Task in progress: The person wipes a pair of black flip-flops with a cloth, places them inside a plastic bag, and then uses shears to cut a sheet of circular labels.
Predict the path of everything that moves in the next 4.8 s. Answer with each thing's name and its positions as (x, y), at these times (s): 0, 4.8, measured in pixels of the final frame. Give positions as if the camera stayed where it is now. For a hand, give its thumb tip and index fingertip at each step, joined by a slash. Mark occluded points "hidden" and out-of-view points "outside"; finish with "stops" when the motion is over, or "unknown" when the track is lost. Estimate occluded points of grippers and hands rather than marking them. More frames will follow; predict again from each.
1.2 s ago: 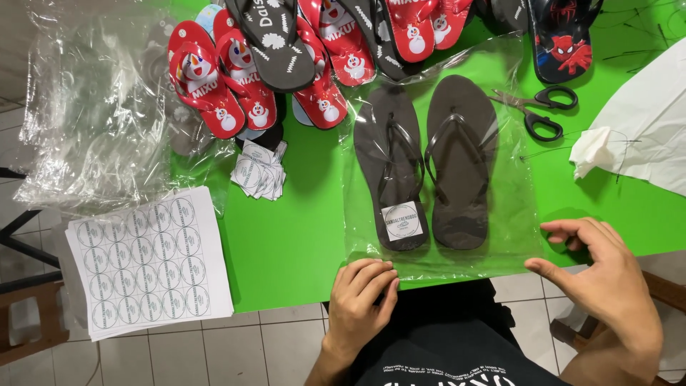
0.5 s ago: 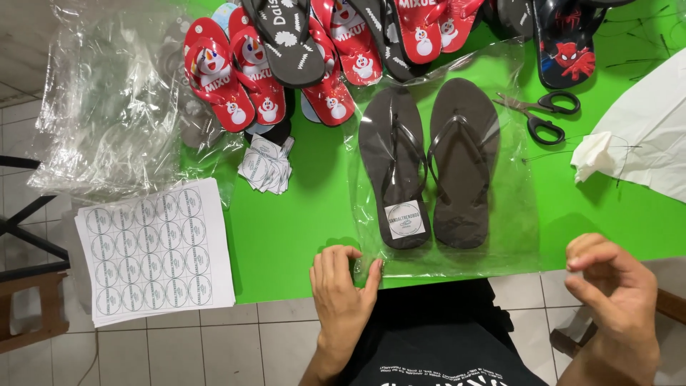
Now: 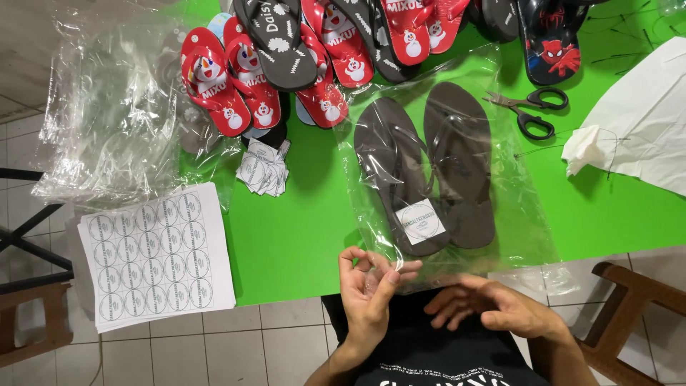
left hand: (395, 272)/(370, 258) (361, 252)/(362, 237)
right hand: (484, 319)/(432, 283) (581, 84)/(583, 69)

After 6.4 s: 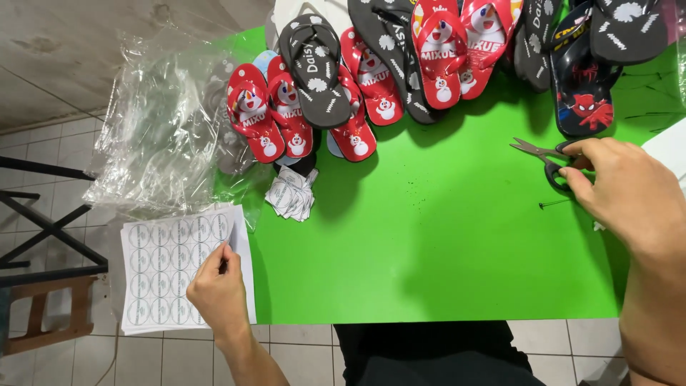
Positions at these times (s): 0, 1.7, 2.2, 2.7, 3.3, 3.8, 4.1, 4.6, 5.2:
black-handled scissors: (548, 157) (544, 142) (545, 126) (535, 102) (567, 98) (584, 94) (571, 94) (553, 88) (497, 127)
sheet of circular labels: (182, 268) hidden (435, 64) (427, 71) (455, 75) (472, 94) (455, 104) (382, 82) (368, 76)
right hand: (566, 171)/(569, 156) (549, 160)/(546, 139) (548, 124)/(527, 124) (504, 116)/(521, 101) (554, 111)/(547, 86) (575, 112)/(563, 89) (562, 118)/(558, 95) (537, 85)/(534, 84) (470, 134)/(478, 122)

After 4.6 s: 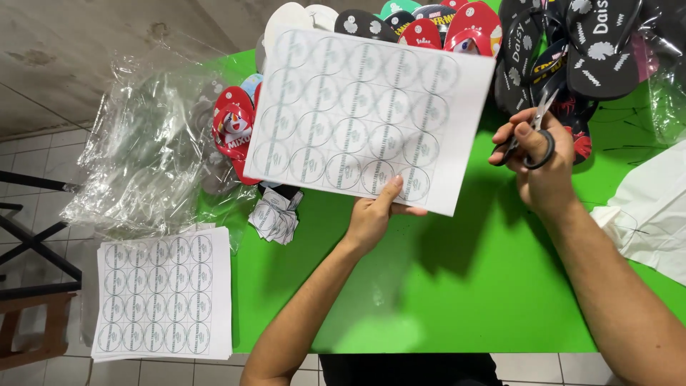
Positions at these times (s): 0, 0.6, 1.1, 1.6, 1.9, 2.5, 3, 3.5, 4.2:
black-handled scissors: (535, 129) (482, 163) (481, 158) (442, 201) (442, 199) stops
sheet of circular labels: (367, 120) (350, 115) (345, 113) (335, 113) (338, 120) (343, 124) (341, 124) (339, 124) (337, 129)
left hand: (402, 180)/(415, 192) (412, 162)/(423, 167) (421, 158)/(431, 167) (421, 159)/(430, 171) (425, 165)/(429, 173) (435, 170)/(419, 151) (435, 173)/(420, 150) stops
right hand: (519, 125)/(517, 123) (456, 169)/(464, 156) (455, 166)/(463, 155) (421, 218)/(427, 205) (423, 216)/(429, 206) (425, 214)/(429, 205) (425, 212)/(430, 206) (424, 211)/(429, 204) (426, 211)/(431, 178)

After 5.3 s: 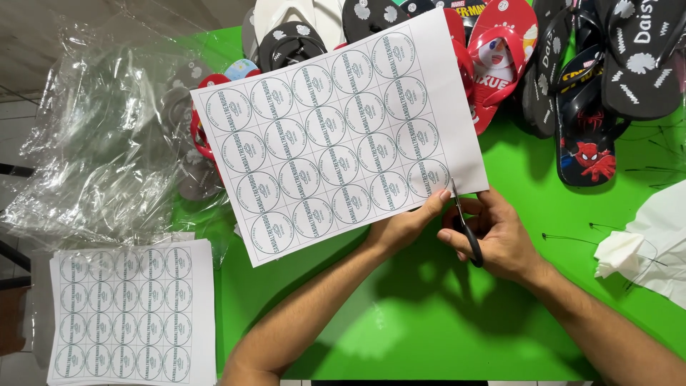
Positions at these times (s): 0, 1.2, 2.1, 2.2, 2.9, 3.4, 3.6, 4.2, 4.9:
right hand: (441, 236)/(444, 188) (445, 234)/(452, 197) (444, 233)/(451, 195) (444, 234)/(453, 197) (445, 232)/(456, 203) stops

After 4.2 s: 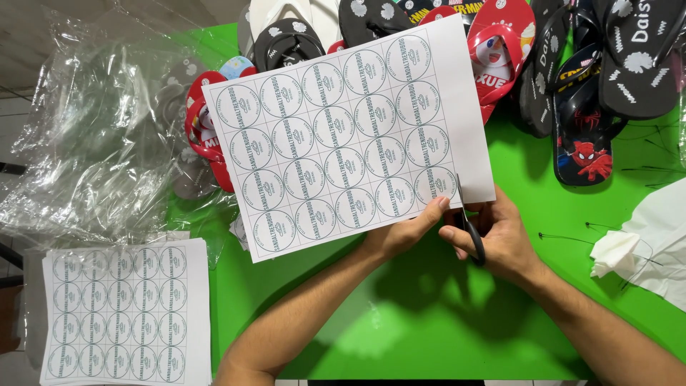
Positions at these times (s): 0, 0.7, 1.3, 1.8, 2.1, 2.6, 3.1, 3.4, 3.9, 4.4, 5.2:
left hand: (454, 202)/(441, 171) (455, 201)/(441, 171) (457, 206)/(448, 178) (457, 205)/(445, 174) (459, 206)/(449, 177) (455, 210)/(449, 185) (453, 210)/(447, 184) (447, 214)/(442, 195) (454, 210)/(447, 187) (455, 212)/(447, 193) (459, 209)/(451, 191)

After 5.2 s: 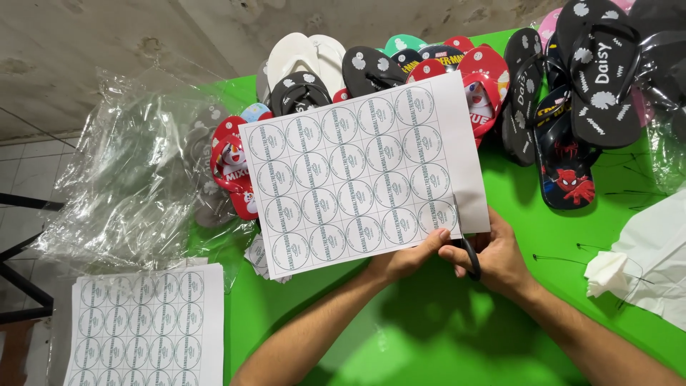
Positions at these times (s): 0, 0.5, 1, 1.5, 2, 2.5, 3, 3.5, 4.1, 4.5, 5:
left hand: (453, 231)/(447, 215) (456, 234)/(446, 215) (458, 235)/(445, 216) (460, 232)/(448, 217) (458, 234)/(448, 216) (443, 229)/(435, 228) (450, 227)/(441, 226) (449, 228)/(440, 225) (451, 232)/(442, 224) stops

